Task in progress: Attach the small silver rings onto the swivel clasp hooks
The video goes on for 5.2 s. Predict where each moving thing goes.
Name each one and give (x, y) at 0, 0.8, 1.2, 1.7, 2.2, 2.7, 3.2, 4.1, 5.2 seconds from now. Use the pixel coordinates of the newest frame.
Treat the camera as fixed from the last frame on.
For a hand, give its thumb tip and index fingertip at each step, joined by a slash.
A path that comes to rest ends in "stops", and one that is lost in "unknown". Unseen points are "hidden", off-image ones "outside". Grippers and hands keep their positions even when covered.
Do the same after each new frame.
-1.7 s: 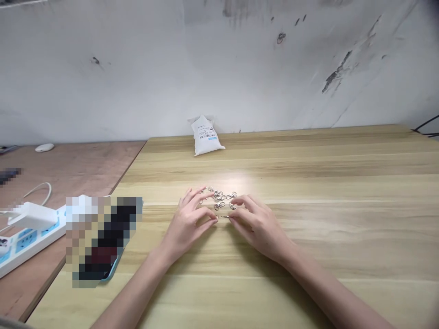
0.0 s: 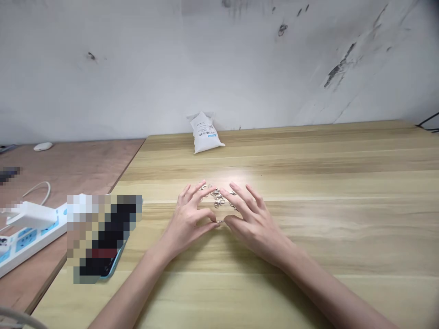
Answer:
silver swivel clasp hook: (223, 221) (226, 217) (227, 215) (226, 218) (227, 216) (225, 217) (222, 217) (226, 217) (223, 232)
left hand: (218, 220)/(214, 222) (217, 218)/(220, 220) (212, 213)/(216, 216) (217, 216)/(218, 220) (214, 214)/(215, 216) (213, 217)/(216, 220) (216, 210)/(217, 213) (223, 220)/(223, 219) (221, 238)/(223, 236)
right hand: (230, 217)/(232, 224) (233, 214)/(234, 220) (235, 212)/(236, 218) (234, 214)/(235, 221) (236, 212)/(236, 218) (235, 215)/(231, 218) (227, 220)/(226, 225) (235, 215)/(227, 216) (228, 228)/(227, 232)

